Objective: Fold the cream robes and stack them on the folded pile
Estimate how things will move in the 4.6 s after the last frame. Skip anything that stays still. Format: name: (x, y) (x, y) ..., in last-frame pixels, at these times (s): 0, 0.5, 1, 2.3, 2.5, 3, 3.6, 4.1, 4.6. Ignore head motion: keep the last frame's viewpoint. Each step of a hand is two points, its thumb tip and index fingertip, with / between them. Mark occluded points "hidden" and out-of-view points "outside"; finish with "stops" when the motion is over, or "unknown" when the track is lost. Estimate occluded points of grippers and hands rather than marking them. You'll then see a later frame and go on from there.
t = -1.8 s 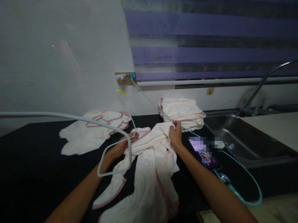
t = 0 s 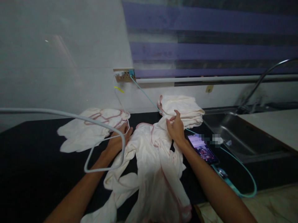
cream robe with pink trim: (155, 168) (154, 172) (136, 178) (146, 185) (146, 181) (142, 188) (141, 183) (142, 188) (140, 195)
left hand: (134, 130)/(130, 132) (157, 155)/(156, 141) (114, 162)/(121, 149) (162, 189)/(162, 173) (152, 165)/(148, 152) (148, 153)/(152, 148) (148, 138)/(146, 131) (146, 142)/(145, 132) (168, 156)/(162, 141)
right hand: (168, 121)/(173, 111) (159, 135)/(160, 131) (155, 151)/(153, 136) (199, 212)/(190, 194) (191, 201)/(186, 180) (187, 181)/(188, 170) (217, 164)/(218, 163) (244, 222)/(232, 210) outside

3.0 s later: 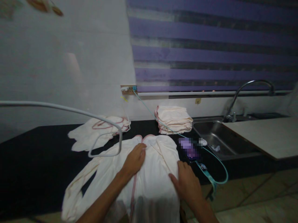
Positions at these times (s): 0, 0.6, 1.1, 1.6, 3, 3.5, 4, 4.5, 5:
cream robe with pink trim: (139, 178) (138, 175) (139, 179) (138, 182) (140, 180) (139, 173) (140, 177) (141, 173) (142, 173)
left hand: (145, 151)/(148, 148) (146, 140)/(144, 135) (144, 143)/(143, 136) (161, 154)/(157, 143) unknown
right hand: (175, 173)/(177, 165) (197, 157)/(198, 158) (215, 200)/(208, 193) (214, 209)/(209, 203) (165, 147)/(160, 144) (163, 135)/(161, 133) (150, 138)/(150, 133) (178, 177)/(182, 166) (183, 201)/(183, 199)

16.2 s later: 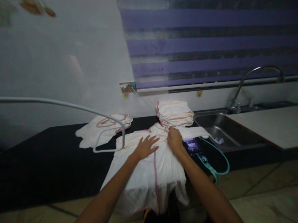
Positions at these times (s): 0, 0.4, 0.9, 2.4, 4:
right hand: (170, 133)/(168, 131) (173, 137)/(175, 129) (204, 140)/(202, 142) (198, 113)/(193, 115) (227, 110)/(223, 109)

